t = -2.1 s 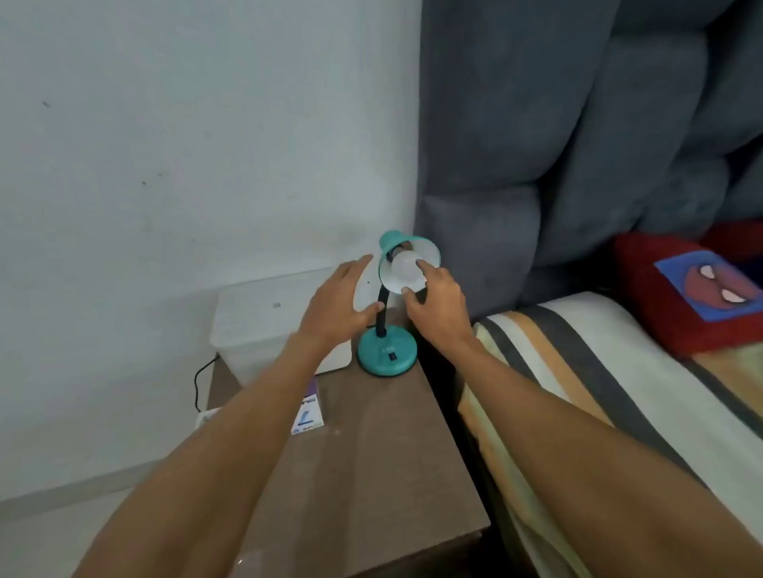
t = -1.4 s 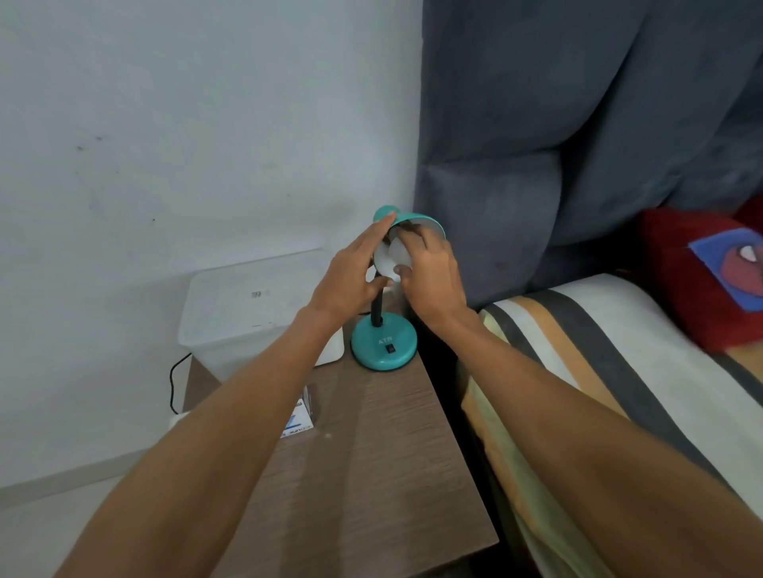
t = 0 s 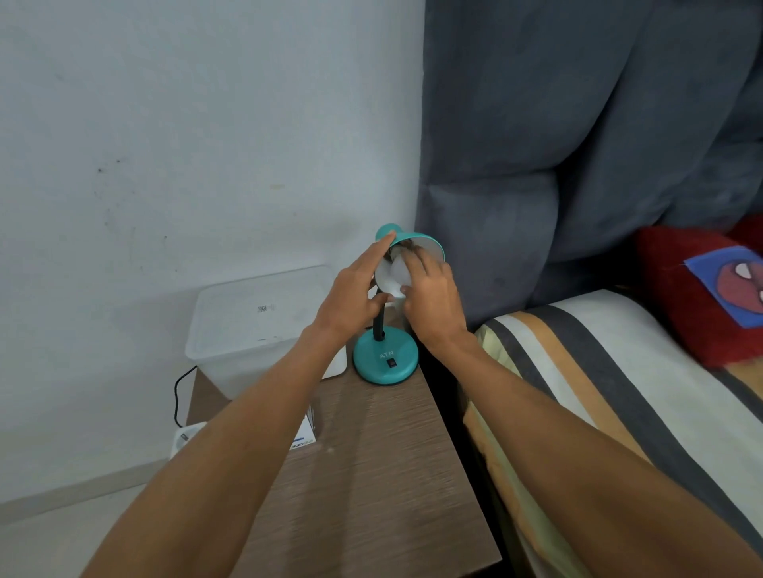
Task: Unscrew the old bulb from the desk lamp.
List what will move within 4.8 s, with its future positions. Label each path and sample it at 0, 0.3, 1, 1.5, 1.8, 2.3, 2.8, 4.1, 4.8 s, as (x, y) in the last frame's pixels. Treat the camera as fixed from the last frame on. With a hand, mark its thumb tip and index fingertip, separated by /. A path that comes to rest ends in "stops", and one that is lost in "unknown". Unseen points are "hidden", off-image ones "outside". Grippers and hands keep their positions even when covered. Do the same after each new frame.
white light bulb: (402, 268) (406, 268) (406, 267) (403, 268) (405, 268) (403, 268) (404, 269) (407, 267) (403, 304)
left hand: (391, 295)/(391, 235) (391, 295)/(393, 236) (389, 296)/(393, 236) (388, 297)/(391, 237) (389, 298)/(393, 237) (388, 298)/(392, 237) (388, 296)/(392, 236) (388, 299)/(393, 236) (343, 334)/(325, 284)
right hand: (407, 291)/(406, 249) (402, 284)/(415, 247) (399, 279)/(416, 244) (404, 290)/(410, 246) (399, 285)/(416, 247) (403, 290)/(410, 246) (401, 287)/(406, 247) (402, 286)/(413, 249) (400, 324)/(412, 284)

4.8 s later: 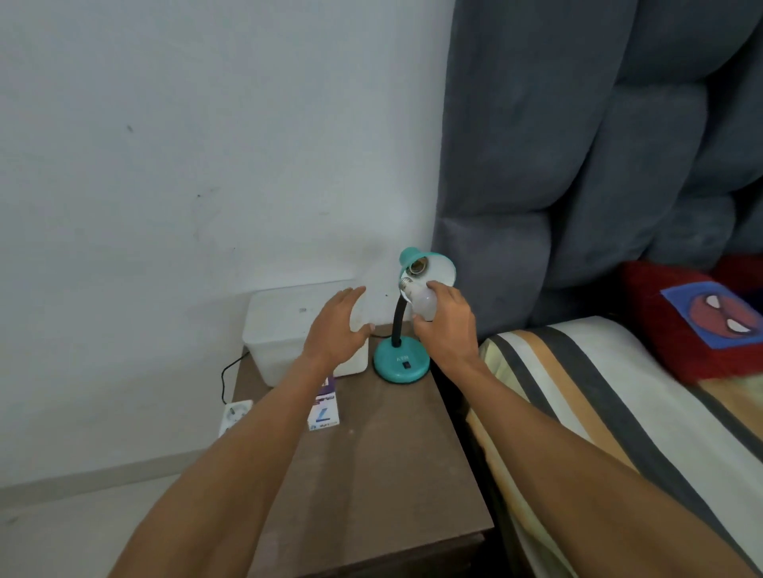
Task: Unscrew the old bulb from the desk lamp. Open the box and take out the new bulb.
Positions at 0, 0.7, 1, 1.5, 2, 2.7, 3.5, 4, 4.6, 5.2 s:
white light bulb: (422, 299) (378, 390) (379, 393) (380, 397) stops
white light bulb: hidden hidden hidden hidden hidden (325, 385) (325, 385) (319, 378) (312, 353) (351, 390)
purple and white bulb carton: (324, 405) (320, 393) (320, 394) (318, 395) (319, 396) (318, 392) (320, 397) (319, 396) stops
left hand: (373, 324)/(362, 286) (341, 405)/(306, 363) (336, 408)/(303, 369) (333, 408)/(304, 367) (331, 411)/(305, 365) (330, 411)/(296, 360) (331, 414)/(306, 363) (331, 412)/(306, 361) (331, 412)/(306, 362) (328, 410)/(294, 359)
right hand: (418, 318)/(429, 288) (374, 399)/(386, 374) (374, 403)/(384, 380) (322, 382)/(318, 373) (322, 389)/(316, 375) (323, 341)/(329, 345) (325, 389)/(312, 372) (314, 371)/(315, 358) (305, 332)/(306, 323) (338, 345)/(333, 361)

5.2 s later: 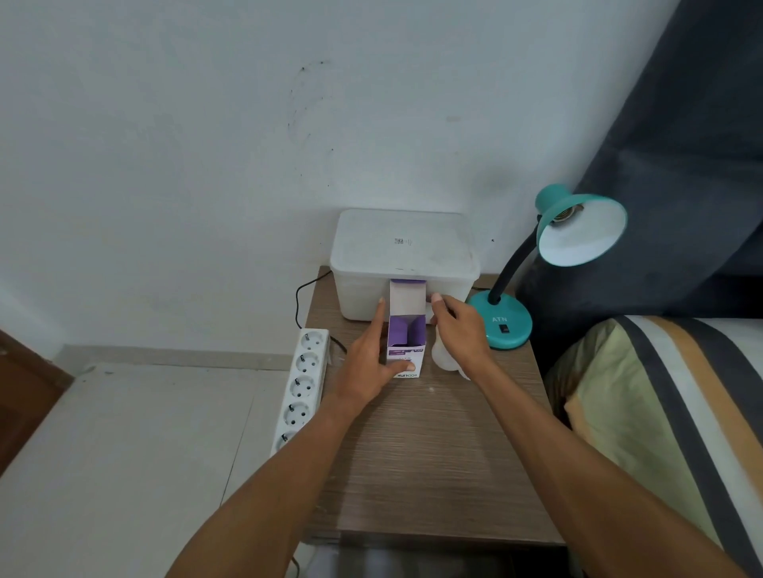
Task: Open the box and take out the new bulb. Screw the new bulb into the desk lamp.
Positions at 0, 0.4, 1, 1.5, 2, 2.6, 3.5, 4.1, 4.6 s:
white light bulb: (442, 348) (444, 364) (441, 363) (456, 342) (510, 333) (602, 245) (584, 227) stops
purple and white bulb carton: (407, 342) (408, 345) (409, 346) (409, 324) (453, 339) stops
left hand: (411, 364)/(381, 299) (413, 365)/(388, 308) (411, 361)/(394, 311) (410, 340)/(396, 297) (430, 335)/(404, 283) (556, 279)/(567, 184) (550, 262)/(578, 192) stops
right hand: (438, 294)/(426, 311) (421, 326)/(419, 317) (410, 333)/(421, 313) (452, 313)/(455, 300) (524, 303)/(533, 295) (584, 261)/(606, 223) (577, 235)/(607, 209) (575, 229)/(605, 212) (579, 224)/(604, 211)

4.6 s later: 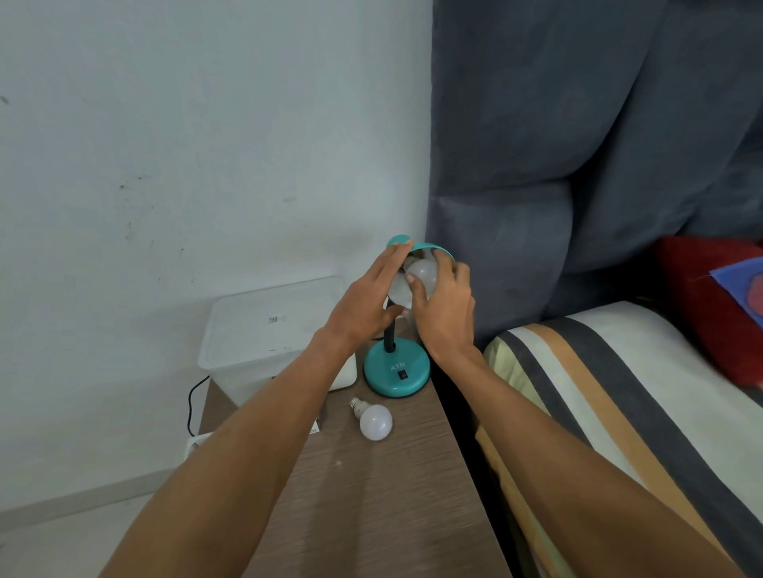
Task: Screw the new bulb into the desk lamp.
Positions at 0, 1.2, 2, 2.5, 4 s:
right hand: (411, 273)/(431, 255) (407, 285)/(434, 266) (405, 292)/(416, 259) stops

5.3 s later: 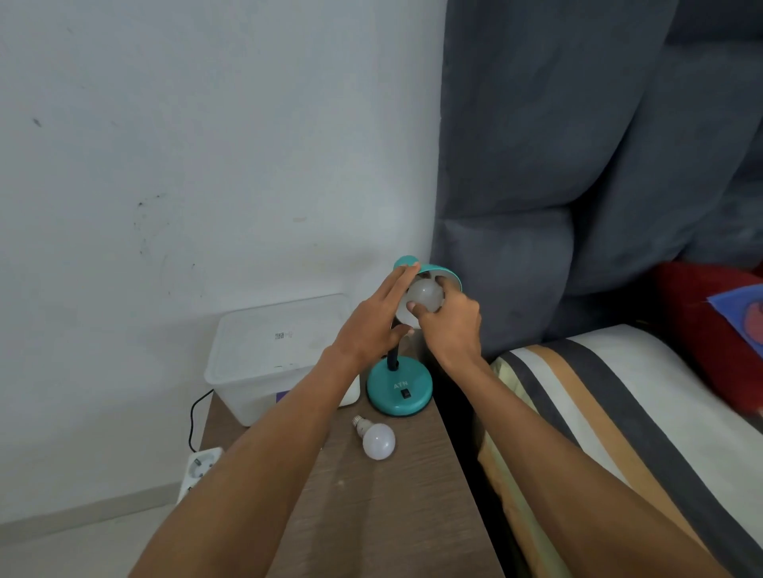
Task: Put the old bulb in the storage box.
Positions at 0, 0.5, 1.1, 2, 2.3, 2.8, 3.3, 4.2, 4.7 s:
white light bulb: (377, 439) (377, 439) (377, 439) (377, 439) (377, 439) (377, 439) (377, 439) (364, 430) (352, 418)
white storage box lid: (280, 336) (280, 336) (292, 334) (288, 322) (288, 358) (318, 521) (330, 558) (327, 575) (327, 575)
left hand: (410, 330)/(417, 266) (358, 325)/(335, 286) (246, 351)/(211, 334) (248, 346)/(201, 320) (241, 405)/(187, 370) outside/(208, 542) outside/(227, 568) (261, 378)/(204, 345) (268, 377)/(212, 342)
right hand: (412, 301)/(435, 279) (360, 295)/(367, 274) (317, 340)/(341, 314) (317, 326)/(346, 296) (324, 372)/(355, 331) (357, 548)/(388, 492) outside/(399, 527) (355, 437)/(358, 408) (344, 424)/(345, 400)

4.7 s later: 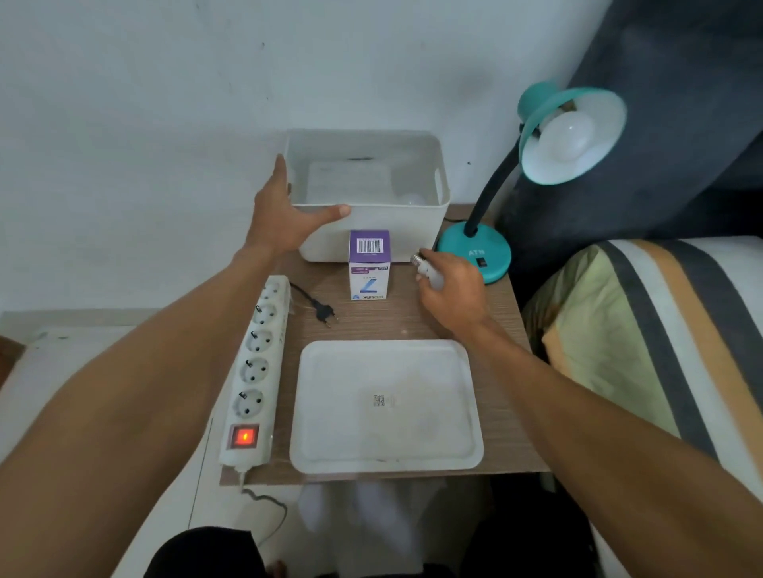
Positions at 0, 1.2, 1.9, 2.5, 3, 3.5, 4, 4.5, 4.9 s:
white light bulb: (430, 273) (363, 192) (393, 201) (393, 201) (393, 201) hidden hidden hidden hidden
white storage box lid: (385, 404) (385, 404) (385, 404) (386, 400) (389, 397) (375, 262) (359, 173) (365, 169) (363, 166)
left hand: (349, 208)/(282, 157) (349, 198)/(292, 160) (356, 309)/(304, 260) (374, 424)/(305, 358) (379, 417)/(312, 368) (358, 292)/(286, 234) (343, 184)/(295, 164) (348, 176)/(312, 170) (349, 172)/(308, 156)
right hand: (421, 277)/(424, 252) (351, 190)/(363, 177) (398, 248)/(410, 216) (424, 408)/(454, 366) (428, 408)/(462, 369) (421, 274)/(462, 240) (398, 171)/(437, 144) (401, 165)/(438, 145) (397, 164)/(434, 145)

